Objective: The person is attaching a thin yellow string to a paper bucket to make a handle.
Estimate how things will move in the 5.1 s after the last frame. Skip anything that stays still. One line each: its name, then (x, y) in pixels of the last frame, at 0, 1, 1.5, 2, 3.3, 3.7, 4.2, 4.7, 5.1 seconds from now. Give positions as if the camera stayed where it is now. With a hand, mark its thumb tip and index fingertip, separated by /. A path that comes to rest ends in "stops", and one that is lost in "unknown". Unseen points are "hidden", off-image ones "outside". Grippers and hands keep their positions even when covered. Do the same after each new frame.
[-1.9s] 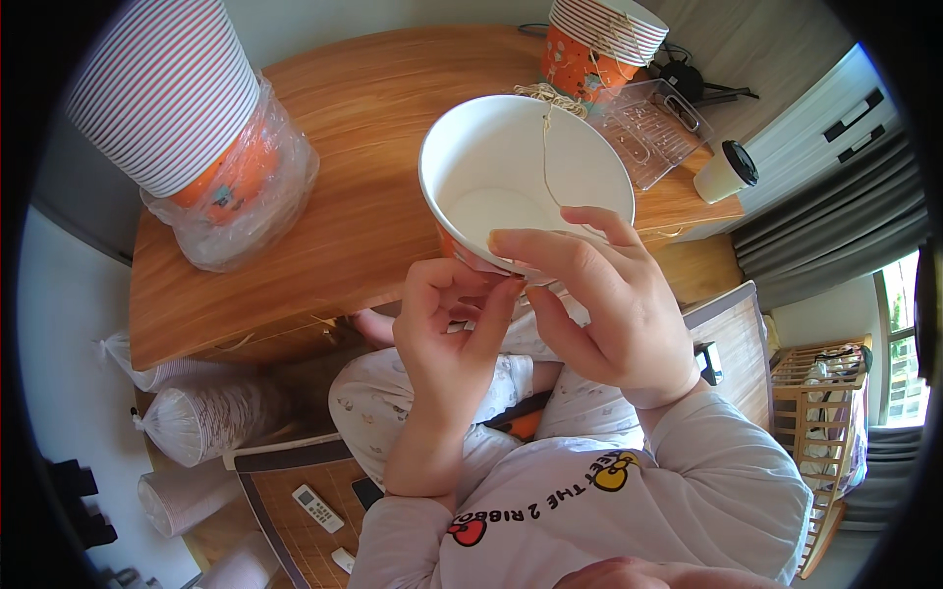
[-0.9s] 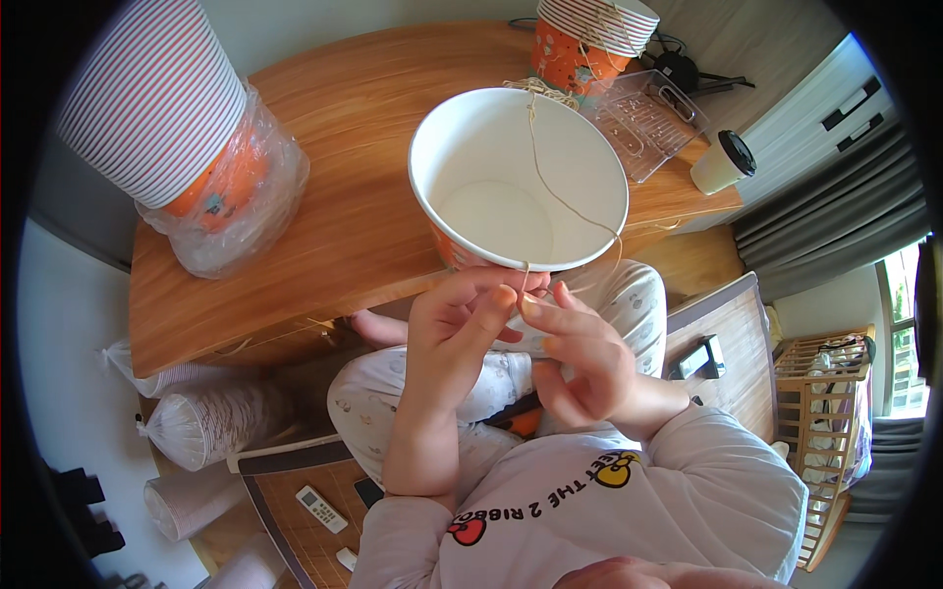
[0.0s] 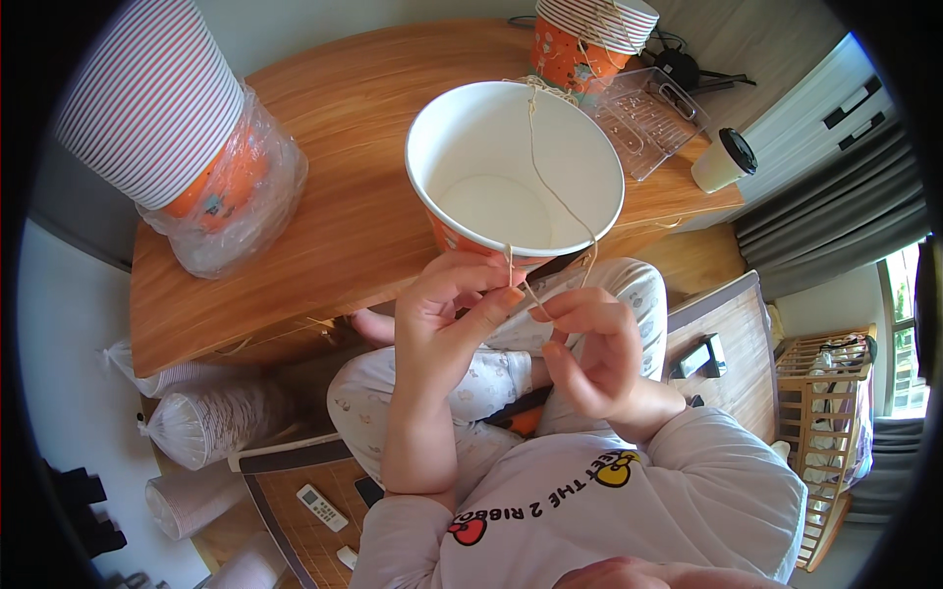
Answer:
thin yellow string: (575, 216) (572, 223) (568, 220) (560, 224) (543, 223) stops
left hand: (510, 295)/(509, 273) (503, 298)/(502, 275) (507, 302)/(506, 279) (512, 298)/(507, 275) (487, 294)/(476, 281) (490, 295)/(475, 281) (494, 296)/(477, 281) (492, 295)/(483, 283) (487, 288)/(479, 280)
right hand: (545, 343)/(560, 319) (551, 306)/(579, 287) (540, 305)/(568, 289) unknown

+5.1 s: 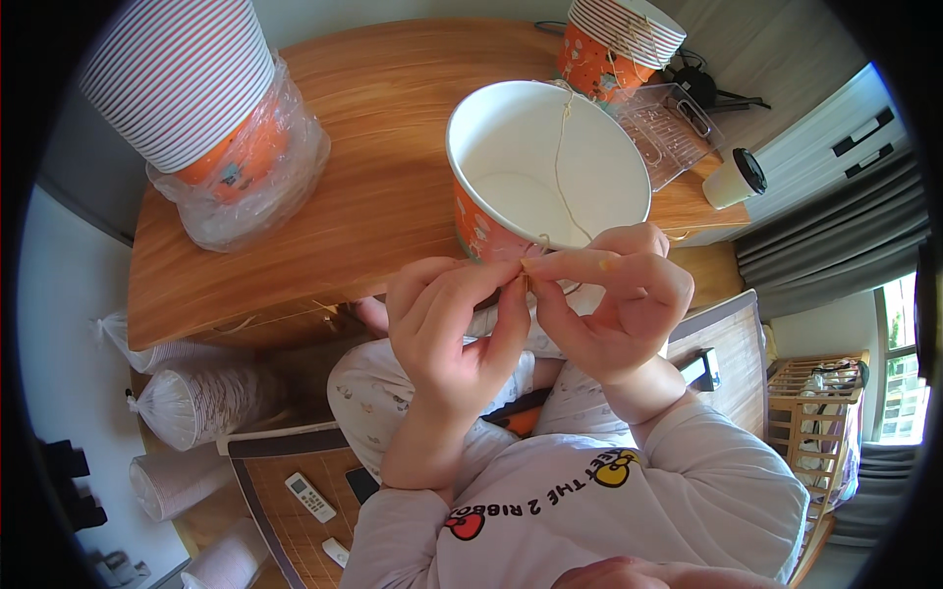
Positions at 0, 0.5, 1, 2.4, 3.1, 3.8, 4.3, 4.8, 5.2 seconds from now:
left hand: (512, 280)/(508, 271) (513, 287)/(510, 275) (517, 285)/(515, 272) (524, 283)/(526, 262) (532, 281)/(533, 271) (529, 284)/(533, 271) (533, 303)/(530, 290) (527, 287)/(533, 283) (528, 287)/(525, 284)
right hand: (539, 281)/(550, 262) (542, 279)/(563, 258) (545, 279)/(543, 250) (553, 292)/(593, 266) (548, 307)/(589, 274) (539, 307)/(589, 267) (552, 304)/(601, 267) stops

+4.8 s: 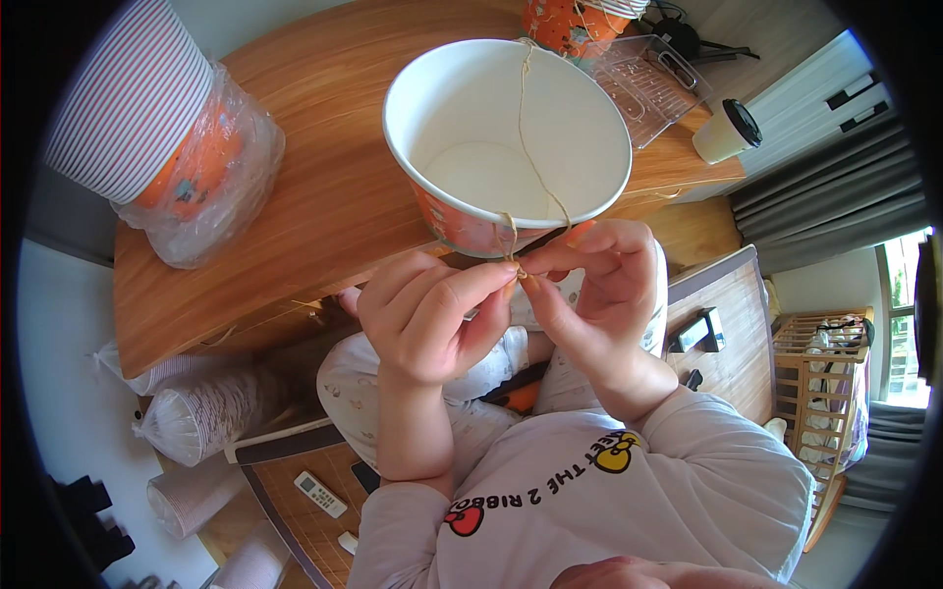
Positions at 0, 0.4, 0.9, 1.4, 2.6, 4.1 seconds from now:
left hand: (498, 268)/(502, 264) (500, 268)/(494, 265) (498, 266)/(493, 263) (484, 268)/(476, 261) (502, 255)/(501, 240) (492, 254)/(490, 252)
right hand: (527, 286)/(576, 242) (530, 290)/(579, 245) (520, 286)/(573, 244) (526, 281)/(571, 245) (521, 256)/(548, 246) (511, 285)/(536, 290)

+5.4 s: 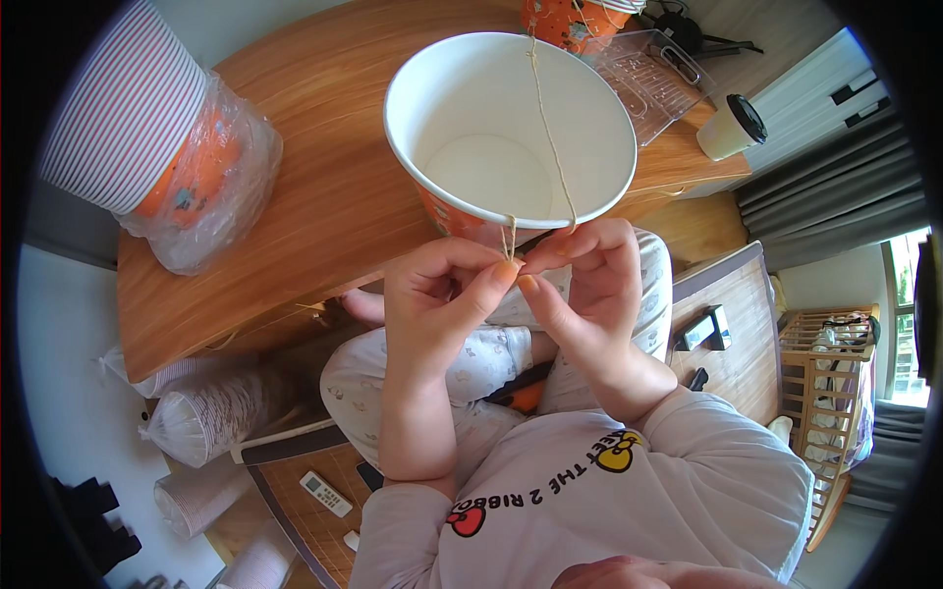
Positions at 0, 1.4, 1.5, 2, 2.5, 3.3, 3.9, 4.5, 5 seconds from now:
left hand: (504, 263)/(501, 262) (485, 259)/(479, 265) (495, 263)/(488, 264) (508, 272)/(496, 269) (500, 267)/(489, 267) (507, 269)/(486, 291) (503, 265)/(500, 262) (520, 278)/(518, 258) (520, 275)/(518, 263)
right hand: (523, 284)/(569, 246) (519, 281)/(561, 280) (523, 280)/(562, 277) (541, 281)/(571, 277) (541, 282)/(580, 281) (540, 279)/(573, 287) (548, 274)/(614, 277) (542, 279)/(594, 300) (535, 279)/(564, 285)

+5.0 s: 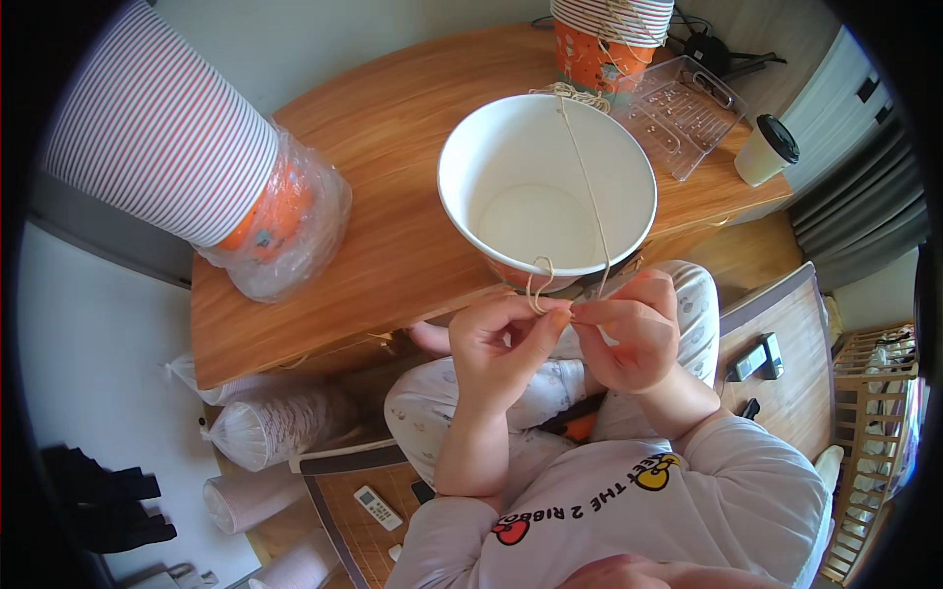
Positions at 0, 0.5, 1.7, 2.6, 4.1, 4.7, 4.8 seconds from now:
orange paper bucket with white inside: (545, 191) (543, 190) (619, 290) outside outside outside outside
thin yellow string: (604, 247) (627, 253) (700, 216) outside (586, 34) hidden hidden
left hand: (562, 314)/(560, 303) (521, 296)/(522, 286) (596, 387)/(615, 373) outside outside unknown
right hand: (578, 317)/(598, 323) (625, 321)/(651, 333) (715, 264)/(689, 214) (655, 244)/(661, 236) unknown

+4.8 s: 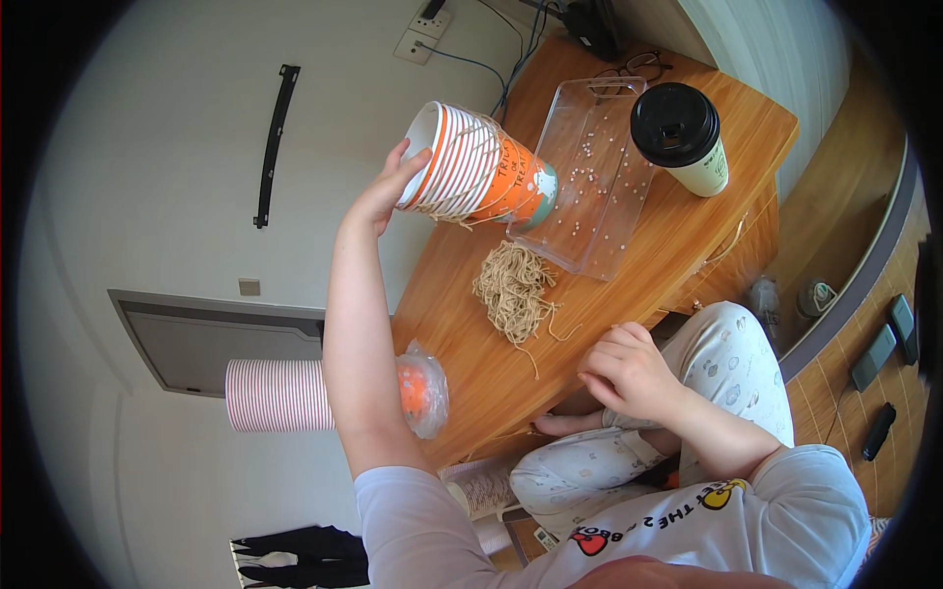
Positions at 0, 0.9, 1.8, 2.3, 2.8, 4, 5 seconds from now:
orange paper bucket with white inside: hidden hidden (238, 395) (235, 398) (164, 376) (464, 390) (467, 391)
left hand: (427, 148)/(403, 143) (247, 289)/(224, 284) (234, 404)/(234, 397) (237, 407)/(234, 402) (181, 405)/(175, 400) (444, 444)/(441, 446) (461, 460)/(443, 452)
right hand: (590, 376)/(595, 373) (597, 373)/(595, 368) (603, 355)/(602, 352) (602, 353)/(603, 351) (600, 354)/(601, 353) (589, 373)/(574, 357) (592, 369)/(578, 363)

